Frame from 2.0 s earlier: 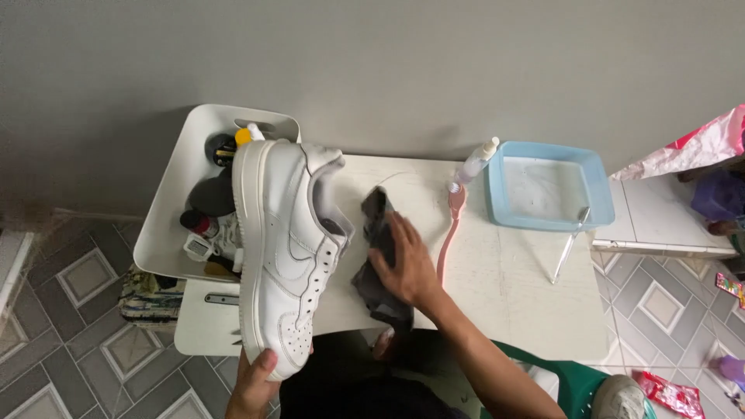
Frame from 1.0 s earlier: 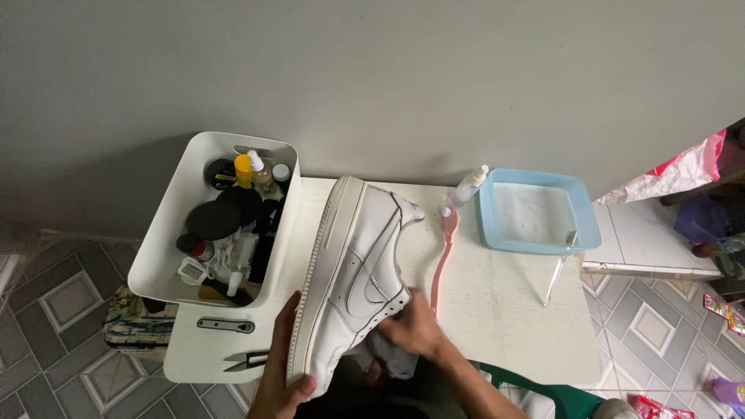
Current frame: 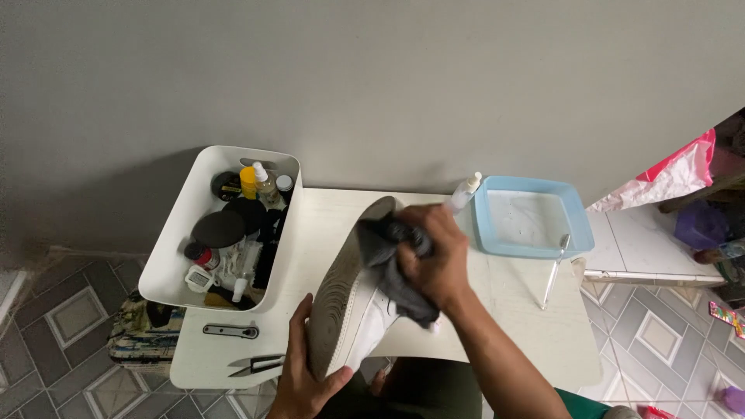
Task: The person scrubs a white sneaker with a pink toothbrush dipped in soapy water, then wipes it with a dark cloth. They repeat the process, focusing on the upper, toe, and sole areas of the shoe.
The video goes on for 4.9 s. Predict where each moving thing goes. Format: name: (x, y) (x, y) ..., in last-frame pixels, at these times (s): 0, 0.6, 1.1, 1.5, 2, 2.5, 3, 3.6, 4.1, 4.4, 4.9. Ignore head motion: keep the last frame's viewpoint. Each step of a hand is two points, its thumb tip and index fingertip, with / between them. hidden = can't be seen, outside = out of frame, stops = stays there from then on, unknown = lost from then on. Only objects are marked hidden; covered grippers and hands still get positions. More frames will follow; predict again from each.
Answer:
white sneaker: (353, 297) (412, 275) (419, 285) (396, 336) (294, 353) (281, 366) (330, 327) (373, 271) (367, 260) stops
dark grey cloth: (396, 262) (489, 247) (481, 270) (434, 298) (366, 308) (361, 308) (411, 322) (487, 309) (506, 322) stops
pink toothbrush: (441, 263) (441, 263) (441, 263) (441, 263) (441, 263) (441, 263) (441, 263) (441, 263) (449, 254) (456, 263) (431, 287)
left hand: (349, 366)/(311, 296) (377, 334)/(359, 267) (413, 320)/(383, 244) (391, 345)/(345, 281) (251, 407)/(235, 351) (201, 401)/(221, 365) (278, 347)/(284, 326) (299, 296)/(326, 280) (305, 292)/(324, 286) (327, 309)/(299, 285) (432, 299)/(436, 300)
right hand: (411, 245)/(398, 216) (486, 214)/(468, 192) (473, 248)/(453, 219) (392, 268)/(377, 258) (363, 284)/(354, 271) (368, 288)/(365, 272) (414, 327)/(396, 300) (478, 300)/(488, 269) (445, 282)/(444, 260) (447, 313)/(445, 291) (432, 343)/(447, 319)

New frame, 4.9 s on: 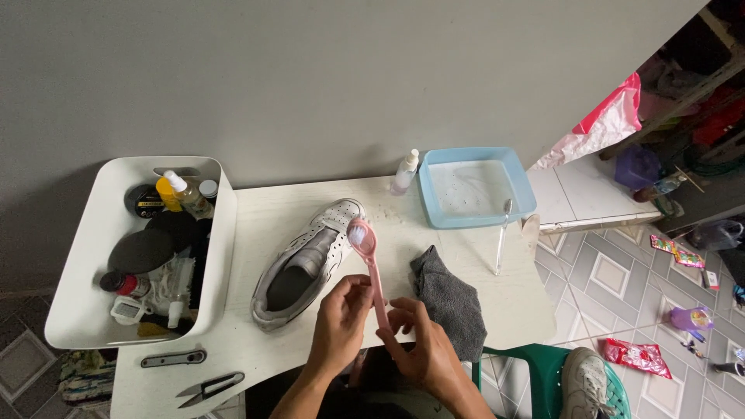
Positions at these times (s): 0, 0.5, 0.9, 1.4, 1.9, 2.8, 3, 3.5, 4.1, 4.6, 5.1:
dark grey cloth: (449, 303) (432, 290) (383, 217) (421, 281) (437, 302) stops
pink toothbrush: (374, 277) (329, 290) (349, 297) (344, 307) (410, 261) (461, 200) (461, 202) (457, 199) (463, 195) (463, 193) (458, 198)
left hand: (373, 290)/(379, 290) (331, 294)/(344, 284) (351, 308)/(359, 310) (341, 297)/(369, 291) (407, 276)/(421, 258) (405, 313)/(405, 286) (402, 308)/(404, 286) (400, 306)/(403, 288) (375, 289)/(381, 277) stops
right hand: (382, 333)/(395, 306) (424, 306)/(436, 272) (380, 225)/(377, 198) (411, 297)/(425, 260) (418, 304)/(404, 287) (483, 208)/(472, 223) (478, 211)/(463, 215) (478, 209)/(463, 205) (479, 205)/(472, 219) (480, 204)/(469, 204) (476, 205)/(468, 200)

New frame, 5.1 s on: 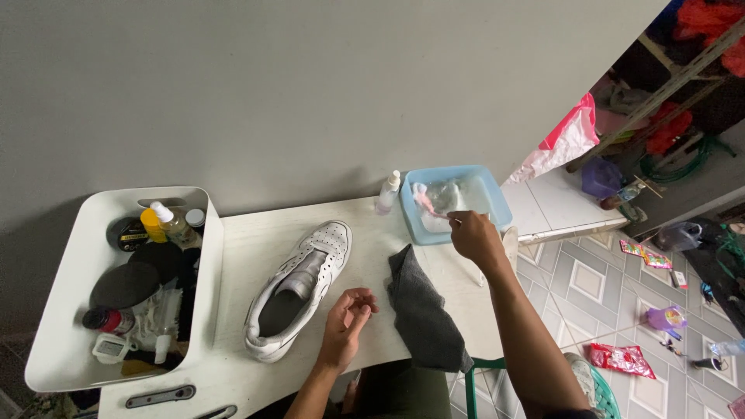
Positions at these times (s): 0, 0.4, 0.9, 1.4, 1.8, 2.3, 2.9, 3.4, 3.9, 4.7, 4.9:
pink toothbrush: (439, 214) (451, 214) (467, 221) (462, 223) (468, 221) (450, 209) (447, 211) (441, 215) (461, 212) (465, 242) (468, 247)
left hand: (367, 308)/(373, 295) (366, 307)/(372, 296) (366, 308)/(371, 297) (365, 308)/(372, 298) (367, 308)/(372, 296) (366, 307)/(372, 296) (366, 308)/(371, 296) (367, 308)/(373, 297) (367, 310)/(372, 298) (367, 308)/(375, 297) (393, 323)/(394, 309)
right hand: (456, 220)/(448, 216) (470, 230)/(462, 224) (481, 243)/(472, 232) (475, 247)/(475, 232) (478, 246)/(478, 228) (461, 215)/(460, 234) (470, 227)/(467, 233) (453, 219)/(448, 226) (480, 230)/(473, 220) (477, 269)/(475, 252) (479, 271)/(479, 255)

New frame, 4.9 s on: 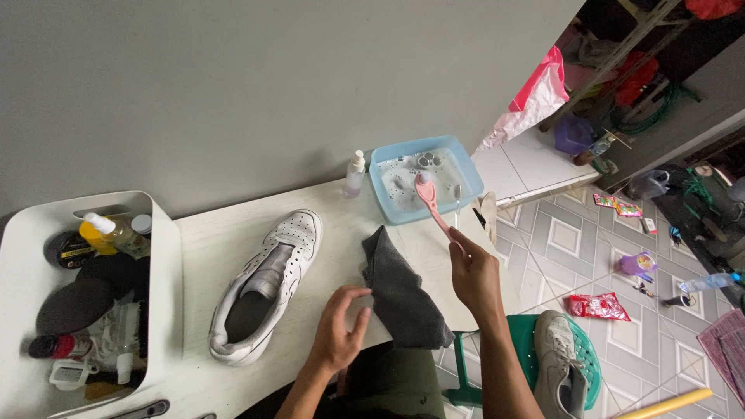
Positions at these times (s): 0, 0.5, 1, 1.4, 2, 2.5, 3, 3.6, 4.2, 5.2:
dark grey cloth: (403, 293) (411, 264) (397, 285) (380, 274) (386, 282) (385, 284) (427, 265) (417, 302) (382, 282) (344, 283)
pink toothbrush: (440, 221) (469, 239) (451, 241) (450, 208) (422, 227) (417, 237) (476, 240) (475, 249) (435, 220) (374, 254)
left hand: (368, 308)/(369, 293) (439, 287)/(435, 259) (395, 279)/(391, 265) (364, 268)/(373, 255) (374, 282)/(380, 274) (375, 283)/(381, 274) (445, 268)/(437, 240) (428, 313)/(424, 287) (402, 295)/(396, 259) (252, 315)/(215, 305)
right hand: (453, 245)/(452, 228) (481, 271)/(479, 252) (473, 272)/(466, 256) (463, 243)/(461, 222) (433, 244)/(430, 227) (426, 257)/(420, 245) (486, 272)/(479, 254) (489, 278)/(482, 260) (450, 246)/(450, 232) (397, 280)/(391, 265)

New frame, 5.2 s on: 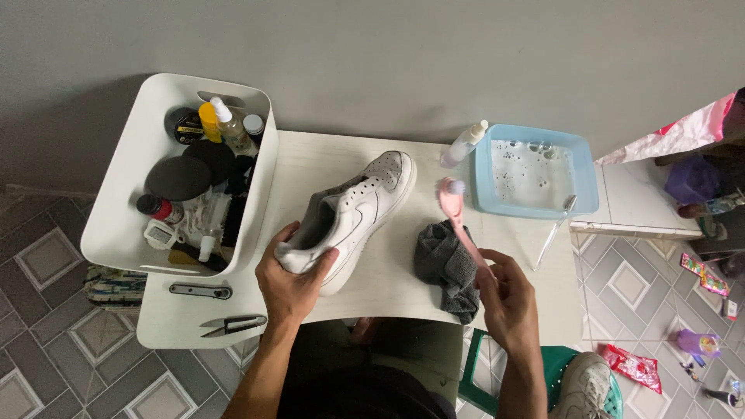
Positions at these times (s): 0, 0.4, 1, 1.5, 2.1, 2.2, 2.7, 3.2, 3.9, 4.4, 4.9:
white sneaker: (349, 221) (360, 223) (364, 224) (363, 227) (358, 222) (357, 224) (360, 222) (361, 226) (370, 232) (371, 235) (364, 223)
pink toothbrush: (464, 236) (390, 246) (375, 250) (416, 232) (416, 237) (424, 232) (388, 242) (427, 214) (383, 238) (443, 210) (359, 282)
left hand: (333, 250)/(300, 227) (322, 235)/(317, 225) (316, 241)/(316, 232) (308, 255)/(316, 237) (302, 246)/(303, 229) (304, 247)/(304, 229) (307, 244)/(307, 229) (310, 257)/(308, 233) (325, 273)/(316, 247) (324, 273)/(317, 245) (305, 252)/(309, 240)
right hand: (481, 271)/(477, 253) (417, 272)/(412, 253) (399, 277)/(391, 256) (429, 261)/(429, 239) (432, 264)/(426, 241) (436, 263)/(434, 241) (406, 268)/(399, 254) (442, 245)/(441, 219) (411, 262)/(401, 241) (457, 229)/(456, 214) (383, 302)/(372, 279)

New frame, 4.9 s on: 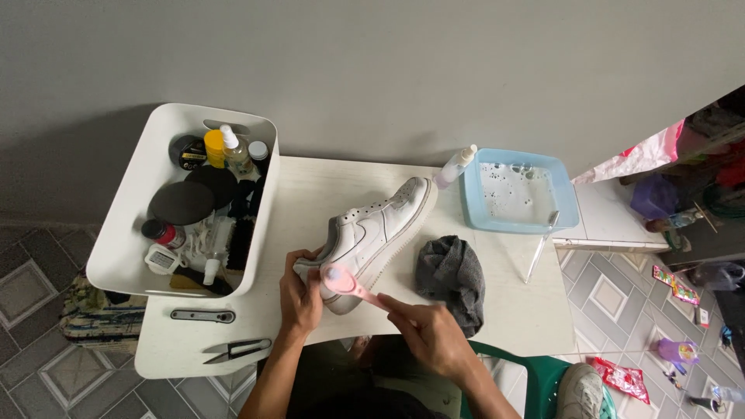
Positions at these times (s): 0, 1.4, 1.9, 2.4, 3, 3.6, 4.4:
pink toothbrush: (368, 297) (534, 213) (518, 230) (481, 229) (420, 243) (403, 249) (366, 290)
left hand: (314, 269)/(316, 258) (316, 268)/(316, 256) (316, 267)/(315, 258) (316, 271)/(316, 257) (312, 268)/(313, 255) (311, 269)/(314, 258) (298, 267)/(312, 259)
right hand: (393, 315)/(379, 293) (543, 240)/(540, 226) (527, 254)/(527, 241) (494, 260)/(495, 239) (435, 276)/(426, 258) (422, 279)/(413, 254) (390, 310)/(379, 289)

